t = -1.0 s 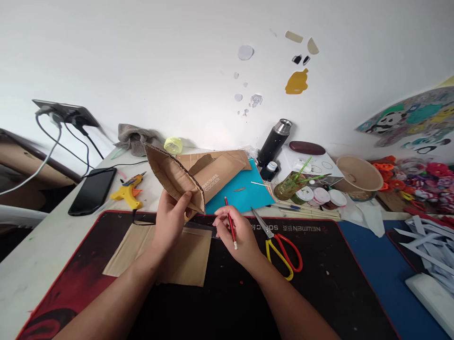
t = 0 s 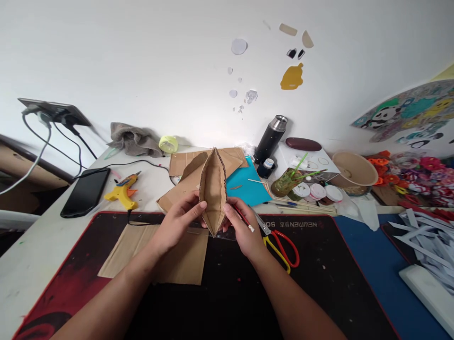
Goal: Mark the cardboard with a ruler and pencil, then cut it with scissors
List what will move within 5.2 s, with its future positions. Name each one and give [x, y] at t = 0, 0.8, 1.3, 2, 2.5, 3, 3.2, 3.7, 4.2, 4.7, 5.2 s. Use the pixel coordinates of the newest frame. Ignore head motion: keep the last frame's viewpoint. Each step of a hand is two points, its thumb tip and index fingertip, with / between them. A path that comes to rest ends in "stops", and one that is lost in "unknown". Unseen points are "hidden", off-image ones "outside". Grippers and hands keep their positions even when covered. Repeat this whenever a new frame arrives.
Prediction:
brown cardboard boat hull: [214, 191] [215, 191] [215, 192] [215, 191] [215, 190] [215, 191] [216, 190] [193, 174] [193, 174] [197, 176] [199, 176]
red pencil with eraser: [240, 215] [241, 215] [242, 214] [242, 215] [241, 216] [242, 215] [241, 215] [232, 217] [227, 226] [225, 230] [225, 235]
left hand: [208, 202]/[211, 202] [207, 204]/[212, 201] [207, 205]/[213, 202] [209, 206]/[214, 199] [208, 205]/[213, 200] [209, 206]/[215, 200] [209, 206]/[213, 201] [192, 191]/[193, 188] [195, 192]/[192, 187] [198, 194]/[192, 190] [199, 194]/[194, 190]
right hand: [224, 203]/[220, 203] [226, 203]/[220, 204] [228, 201]/[220, 205] [228, 201]/[219, 204] [227, 202]/[221, 213] [227, 201]/[221, 211] [227, 201]/[220, 210] [217, 208]/[213, 213] [207, 218]/[207, 223] [209, 218]/[214, 232] [212, 219]/[216, 236]

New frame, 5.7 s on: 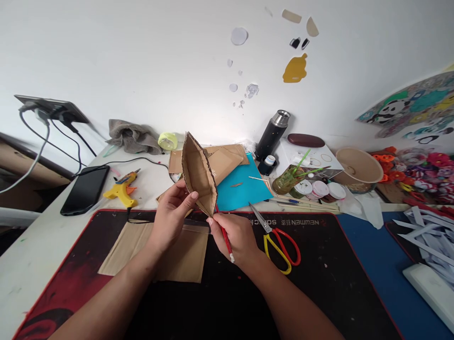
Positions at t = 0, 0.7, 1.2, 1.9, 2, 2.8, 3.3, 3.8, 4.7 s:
brown cardboard boat hull: [199, 175] [201, 178] [214, 187] stops
red pencil with eraser: [225, 234] [237, 214] [240, 215] stops
left hand: [198, 192]/[194, 187] [199, 192]/[199, 189] [208, 200]/[209, 197] [207, 202]/[210, 201] [208, 202]/[210, 202] stops
right hand: [210, 219]/[217, 236] [224, 201]/[215, 203] [225, 200]/[217, 198] [227, 198]/[219, 200] [227, 198]/[219, 199] stops

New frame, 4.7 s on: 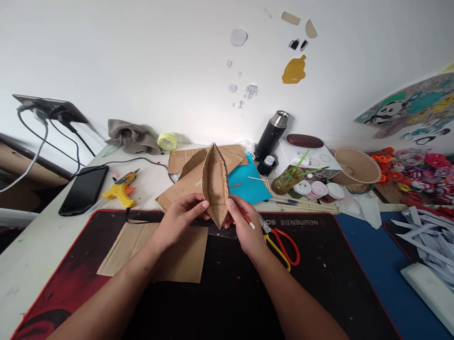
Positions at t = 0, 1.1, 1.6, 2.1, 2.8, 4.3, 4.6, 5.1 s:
brown cardboard boat hull: [216, 185] [215, 185] [216, 186] [205, 175] [200, 170] [203, 171] stops
red pencil with eraser: [242, 212] [242, 213] [242, 213] [238, 212] [231, 221] [226, 230] stops
left hand: [211, 202]/[210, 204] [210, 202]/[210, 205] [210, 202]/[210, 205] [201, 194]/[201, 198] [198, 192]/[198, 192] stops
right hand: [227, 198]/[219, 197] [226, 197]/[218, 201] [226, 197]/[217, 203] [226, 199]/[215, 199] [213, 209]/[210, 216] [212, 216]/[214, 231] [213, 216]/[216, 232] [214, 217]/[218, 233]

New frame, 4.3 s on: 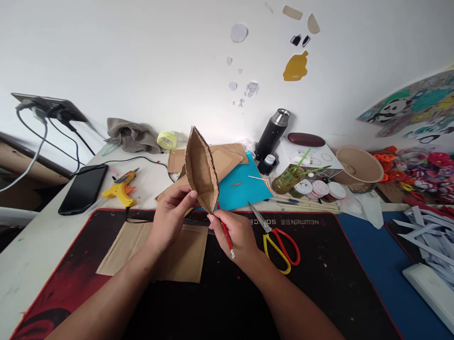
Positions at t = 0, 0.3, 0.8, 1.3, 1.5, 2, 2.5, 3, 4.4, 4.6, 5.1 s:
brown cardboard boat hull: [202, 170] [202, 170] [203, 171] [195, 167] [194, 167] [213, 180] [215, 182] [215, 180] [216, 181] [215, 181] [208, 174]
red pencil with eraser: [226, 230] [225, 231] [226, 232] [227, 228] [236, 219] [241, 212] [242, 213] [243, 213] [244, 214] [244, 213] [240, 215]
left hand: [198, 192]/[197, 192] [198, 192]/[198, 192] [198, 193]/[198, 193] [192, 188]/[192, 190] [191, 188]/[190, 190] [205, 198]/[206, 199] [207, 199]/[208, 201] [210, 204]/[211, 199] [210, 205]/[209, 196] [210, 204]/[208, 196] [206, 200]/[205, 193]
right hand: [211, 215]/[214, 231] [212, 216]/[216, 232] [213, 217]/[217, 233] [213, 216]/[209, 226] [221, 204]/[214, 212] [227, 198]/[221, 200] [226, 198]/[220, 199] [227, 197]/[222, 197] [228, 197]/[219, 198] [228, 197]/[219, 198] [223, 200]/[216, 202]

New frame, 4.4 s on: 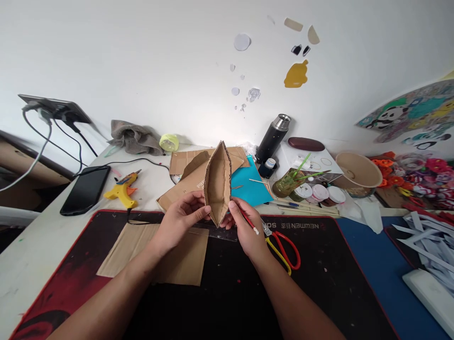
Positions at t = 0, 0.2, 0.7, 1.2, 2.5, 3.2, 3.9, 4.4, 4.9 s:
brown cardboard boat hull: [218, 183] [217, 183] [210, 176] [202, 170] [208, 173] [206, 172] [200, 171] [205, 173] [206, 175]
red pencil with eraser: [245, 216] [246, 216] [241, 218] [232, 223] [229, 234] [229, 234] [230, 229] [230, 231] [240, 218]
left hand: [212, 207]/[210, 199] [212, 207]/[210, 198] [208, 202]/[207, 195] [203, 198]/[200, 191] [207, 199]/[202, 193] [205, 199]/[199, 193] [202, 195]/[196, 189] [205, 199]/[201, 193] [203, 197]/[201, 193]
right hand: [229, 200]/[220, 200] [229, 200]/[220, 200] [225, 202]/[218, 204] [214, 211]/[212, 214] [215, 217]/[220, 234] [217, 217]/[219, 233] [215, 217]/[213, 222] [215, 217]/[215, 229] [225, 204]/[220, 210]

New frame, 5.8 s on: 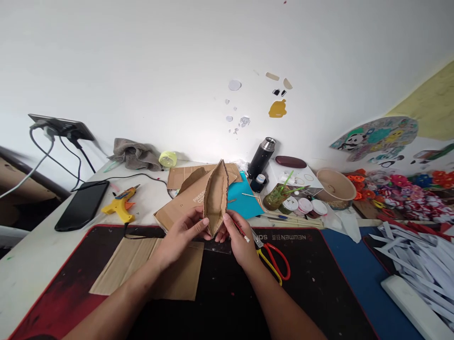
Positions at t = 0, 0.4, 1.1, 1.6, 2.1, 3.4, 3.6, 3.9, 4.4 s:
brown cardboard boat hull: [216, 197] [214, 197] [213, 195] [214, 196] [202, 186] [200, 184] [201, 185] [204, 189] [212, 192]
red pencil with eraser: [237, 227] [237, 226] [235, 227] [233, 226] [234, 238] [230, 244] [234, 236] [240, 225] [236, 228]
left hand: [212, 220]/[213, 217] [218, 232]/[217, 211] [217, 226]/[216, 217] [212, 219]/[213, 220] [202, 209]/[203, 208] [202, 209]/[202, 208] [202, 209]/[202, 207] [204, 214]/[206, 212] [211, 220]/[212, 220]
right hand: [224, 212]/[218, 218] [223, 213]/[216, 217] [221, 214]/[216, 217] [219, 215]/[214, 219] [220, 226]/[210, 219] [213, 228]/[201, 230] [222, 221]/[209, 222] [228, 212]/[222, 213] [221, 215]/[217, 215]

